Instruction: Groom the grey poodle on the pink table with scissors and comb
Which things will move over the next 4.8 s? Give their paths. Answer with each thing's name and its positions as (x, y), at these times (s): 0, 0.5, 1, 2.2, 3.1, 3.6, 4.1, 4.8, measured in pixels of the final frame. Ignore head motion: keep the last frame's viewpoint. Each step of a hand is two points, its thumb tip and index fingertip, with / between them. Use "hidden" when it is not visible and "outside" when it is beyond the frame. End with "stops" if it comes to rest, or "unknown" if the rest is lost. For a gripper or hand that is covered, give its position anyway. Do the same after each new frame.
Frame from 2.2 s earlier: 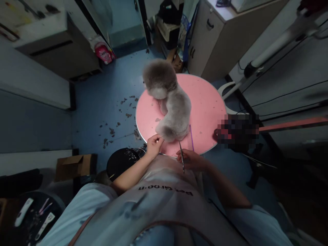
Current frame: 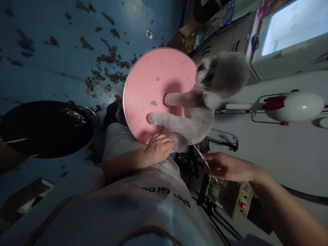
curved steel grooming scissors: (203, 159) (204, 158) (190, 156) (169, 150) (157, 145) (147, 142) (149, 135) (152, 131)
grey poodle: (200, 111) (198, 111) (199, 115) (199, 119) (199, 117) (197, 114) (201, 118) (202, 117)
left hand: (172, 145)/(171, 147) (173, 145)/(172, 147) (167, 142)/(166, 146) (170, 141)/(164, 142) (168, 140)/(161, 141) (165, 137)/(159, 136) (174, 138)/(168, 136) (177, 135)/(170, 133)
right hand: (211, 174)/(204, 170) (215, 168)/(208, 167) (190, 172)/(187, 167) (167, 159)/(166, 153) (152, 154)/(153, 149) (140, 149)/(144, 144) (137, 140)/(143, 136) (142, 135)/(149, 132)

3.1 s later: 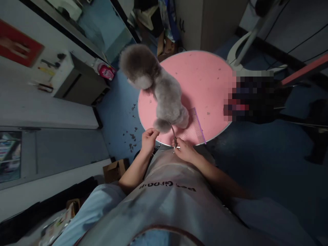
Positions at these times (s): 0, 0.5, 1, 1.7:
curved steel grooming scissors: (175, 139) (166, 142) (161, 137) (158, 133)
left hand: (159, 131)/(157, 135) (156, 130)/(153, 133) (157, 126)/(153, 129) (158, 123)/(154, 126)
right hand: (176, 148)/(173, 145) (164, 150)/(162, 145) (152, 145)/(153, 140) (151, 140)/(153, 135)

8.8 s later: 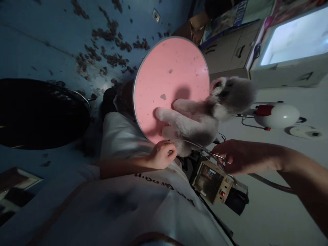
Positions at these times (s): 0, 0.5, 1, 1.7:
curved steel grooming scissors: (210, 153) (204, 153) (200, 167) (184, 173)
grey poodle: (206, 121) (207, 122) (209, 126) (212, 132)
right hand: (231, 169)/(220, 168) (218, 165)/(212, 164) (193, 178)/(194, 180) (189, 196)/(178, 180)

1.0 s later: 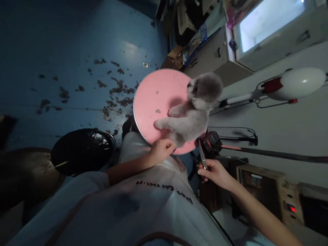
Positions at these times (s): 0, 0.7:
curved steel grooming scissors: (202, 156) (185, 165)
right hand: (196, 168)/(203, 172) (193, 184)/(184, 174)

